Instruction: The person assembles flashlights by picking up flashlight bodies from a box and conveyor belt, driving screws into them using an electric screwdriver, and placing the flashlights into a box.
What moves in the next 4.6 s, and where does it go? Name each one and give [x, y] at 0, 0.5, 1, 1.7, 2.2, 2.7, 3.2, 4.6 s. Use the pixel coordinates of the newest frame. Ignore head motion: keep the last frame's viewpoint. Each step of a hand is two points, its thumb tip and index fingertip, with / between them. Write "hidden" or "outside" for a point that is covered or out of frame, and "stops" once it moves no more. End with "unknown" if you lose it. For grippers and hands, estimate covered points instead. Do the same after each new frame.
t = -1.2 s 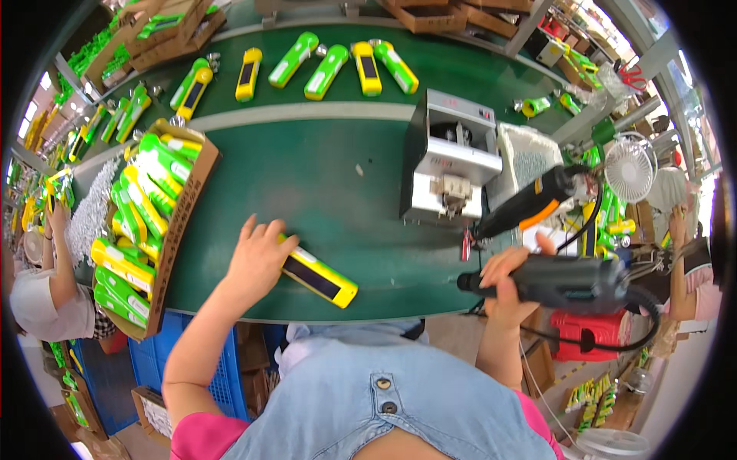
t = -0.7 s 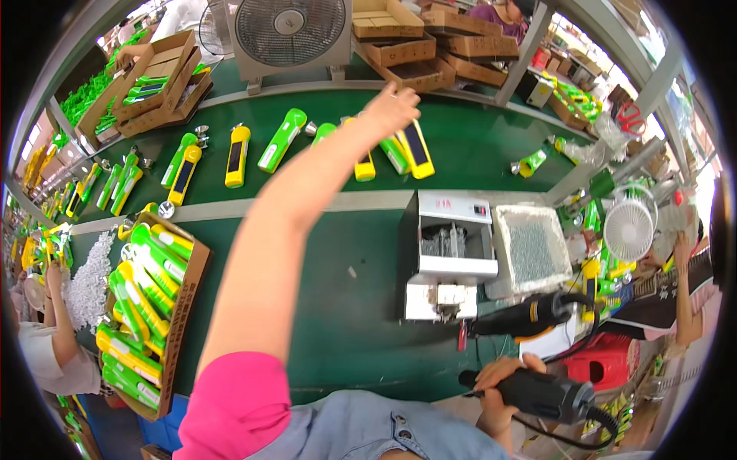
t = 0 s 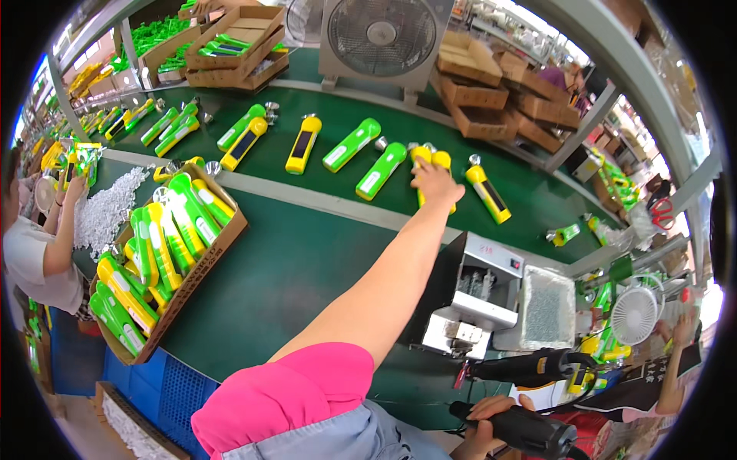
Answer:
black electric screwdriver: [524, 430] [521, 423] [529, 418] [525, 422] [531, 417] [525, 409] [522, 415] [559, 357]
pair of yellow and green flashlights: [432, 175] [439, 178] [211, 151] [187, 216] stops
pair of green flashlights: [366, 158] [366, 158] [366, 158] [383, 163] [393, 156] [126, 258] [139, 255] [139, 255]
yellow solar flashlight: [303, 144] [303, 144] [303, 144] [303, 144] [303, 144] [303, 144] [324, 150] [354, 362]
left hand: [458, 191]/[439, 165] [460, 200]/[445, 177] [254, 163]/[210, 153] [403, 170]/[382, 152] [411, 175]/[389, 161] [139, 239]/[113, 230] [327, 153]/[338, 147] [378, 383]/[383, 347]
right hand: [484, 420]/[529, 392] [486, 408]/[528, 383] [489, 415]/[528, 380] [487, 413]/[527, 386] [503, 411]/[535, 374] [483, 415]/[519, 372] [486, 405]/[527, 380] [514, 334]/[544, 317]

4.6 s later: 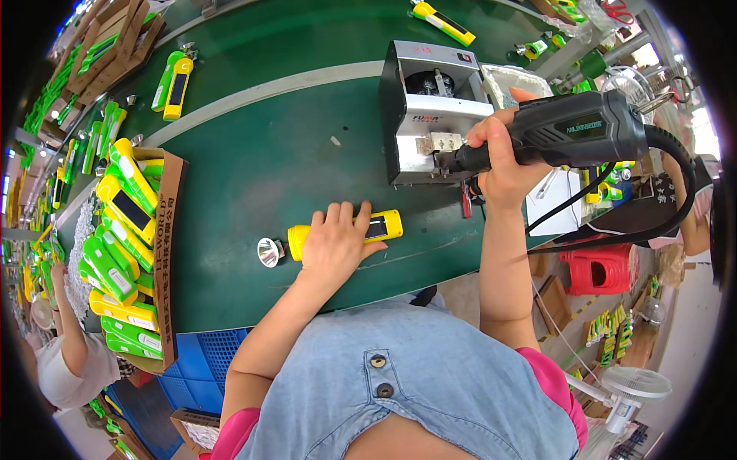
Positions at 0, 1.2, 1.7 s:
black electric screwdriver: [558, 132] [515, 148] [488, 175]
right hand: [492, 118]/[517, 90] [443, 159]/[458, 117] [411, 184]/[428, 135]

